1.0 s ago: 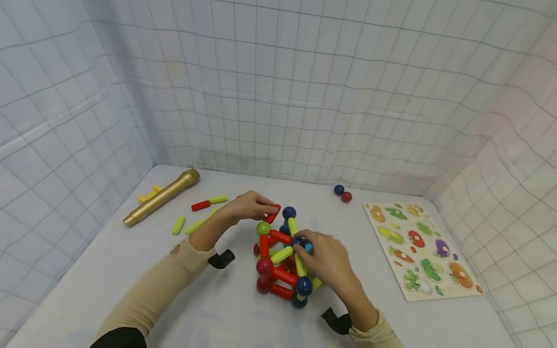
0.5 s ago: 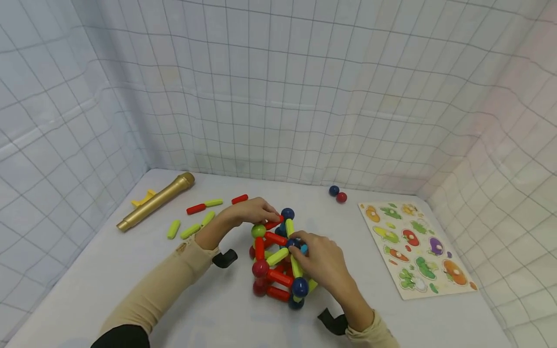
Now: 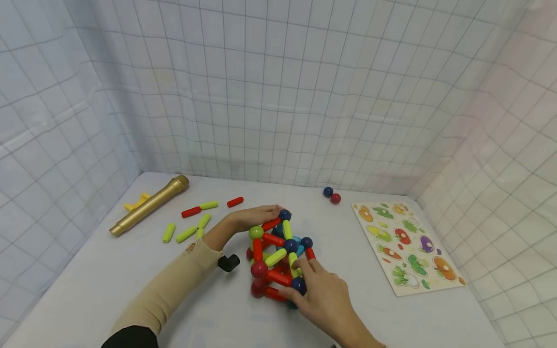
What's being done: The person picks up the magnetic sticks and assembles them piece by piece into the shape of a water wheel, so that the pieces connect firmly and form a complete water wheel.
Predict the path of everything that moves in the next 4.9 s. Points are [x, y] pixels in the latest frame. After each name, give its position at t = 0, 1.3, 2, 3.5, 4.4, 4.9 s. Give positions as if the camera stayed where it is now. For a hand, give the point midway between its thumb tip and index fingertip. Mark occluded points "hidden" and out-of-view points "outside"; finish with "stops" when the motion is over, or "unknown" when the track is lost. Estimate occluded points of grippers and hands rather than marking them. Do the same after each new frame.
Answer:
magnetic stick and ball wheel structure: [278, 259] [281, 248] [283, 248] [283, 246] [283, 251] [284, 243]
red magnetic stick: [272, 224] [254, 236] [255, 233] [255, 234] [255, 244] [255, 250]
left hand: [275, 210] [243, 217] [244, 214] [244, 214] [239, 224] [243, 223]
right hand: [278, 275] [307, 239] [307, 231] [310, 228] [308, 231] [309, 233]

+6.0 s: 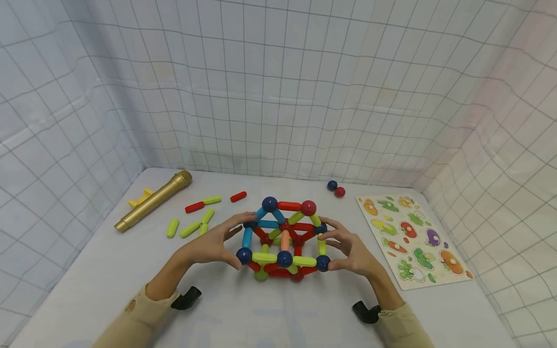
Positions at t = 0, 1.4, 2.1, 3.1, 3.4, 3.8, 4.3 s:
lime green magnetic stick: [190, 229] [190, 229] [194, 227] [263, 239] [269, 244] stops
left hand: [243, 238] [239, 239] [186, 229] [256, 239] [262, 244] [264, 249] [204, 219]
right hand: [312, 251] [309, 254] [304, 261] [299, 265] stops

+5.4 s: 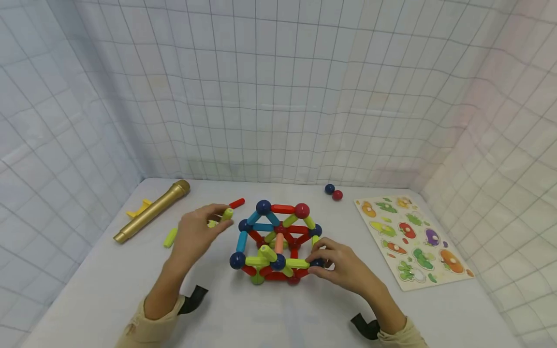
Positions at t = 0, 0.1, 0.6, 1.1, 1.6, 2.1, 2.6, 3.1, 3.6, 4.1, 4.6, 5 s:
lime green magnetic stick: [226, 215] [248, 223] [290, 249] [288, 254] stops
red magnetic ball: [337, 195] [337, 195] [337, 195] [337, 195] [336, 196] [338, 200] [318, 219] [300, 244] stops
dark blue magnetic ball: [330, 189] [330, 189] [330, 189] [330, 189] [330, 189] [330, 189] [330, 189] [330, 189] [330, 189] [326, 188] [326, 190] [293, 212]
left hand: [221, 217] [243, 222] [286, 251] [276, 252] [261, 255] stops
right hand: [298, 267] [299, 267] [299, 267] [304, 249] [329, 195] [328, 199] [310, 219] [292, 248] [307, 206] [317, 191] [314, 190] [285, 216]

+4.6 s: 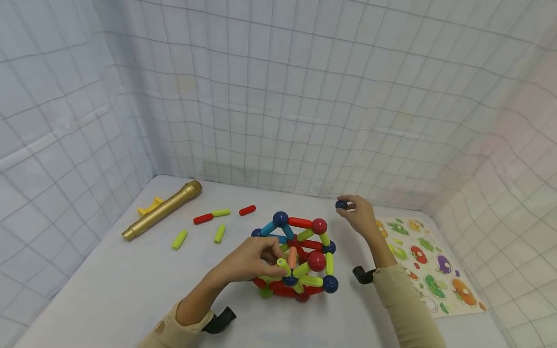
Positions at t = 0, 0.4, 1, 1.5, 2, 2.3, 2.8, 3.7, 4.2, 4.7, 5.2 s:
lime green magnetic stick: [219, 234] [219, 234] [219, 234] [219, 234] [219, 234] [222, 229] [250, 261] [268, 264] stops
lime green magnetic stick: [179, 240] [179, 240] [179, 240] [179, 240] [179, 240] [179, 240] [179, 240] [179, 240] [186, 233] [192, 226] [284, 247]
dark blue magnetic ball: [341, 205] [313, 228] [278, 264] [277, 260] [285, 259] stops
left hand: [275, 266] [274, 266] [275, 266] [274, 264] [220, 226] [211, 231] [242, 261] [258, 263] [202, 228] [197, 223] [275, 246]
right hand: [328, 203] [303, 230] [265, 266] [292, 261] [302, 265] stops

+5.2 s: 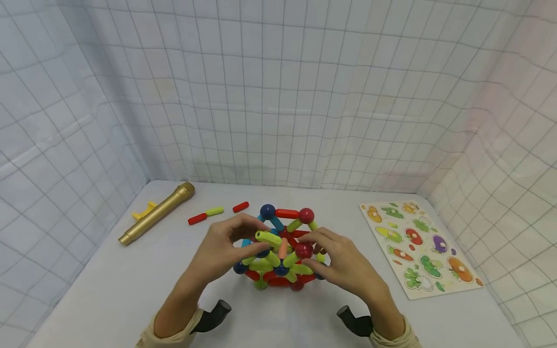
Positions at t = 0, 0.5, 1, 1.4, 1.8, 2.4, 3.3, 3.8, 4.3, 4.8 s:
lime green magnetic stick: [268, 238] [286, 246] [283, 248] stops
red magnetic stick: [197, 218] [197, 218] [197, 218] [197, 218] [197, 218] [203, 213] [316, 255] [313, 260] stops
left hand: [258, 237] [277, 248] [275, 252] [270, 246] [200, 202] [196, 209] [308, 259] [305, 261] stops
right hand: [291, 253] [292, 253] [292, 253] [308, 267] [306, 272] [305, 270] [307, 259] [305, 264] [302, 267] [296, 263]

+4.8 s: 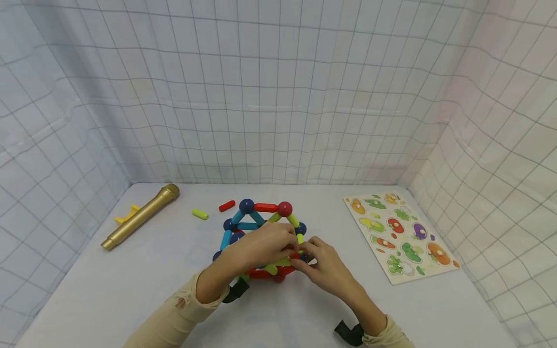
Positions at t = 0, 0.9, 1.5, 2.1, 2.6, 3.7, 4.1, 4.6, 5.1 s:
lime green magnetic stick: [200, 214] [202, 214] [214, 216] [238, 226] [245, 224] [245, 223] [245, 223] hidden hidden
red magnetic stick: [227, 206] [227, 206] [227, 206] [227, 206] [227, 206] [230, 203] [240, 177] [286, 224] [286, 226]
left hand: [287, 255] [193, 213] [207, 212] [226, 222] [238, 221] [222, 205] [234, 178] [277, 214] [277, 224]

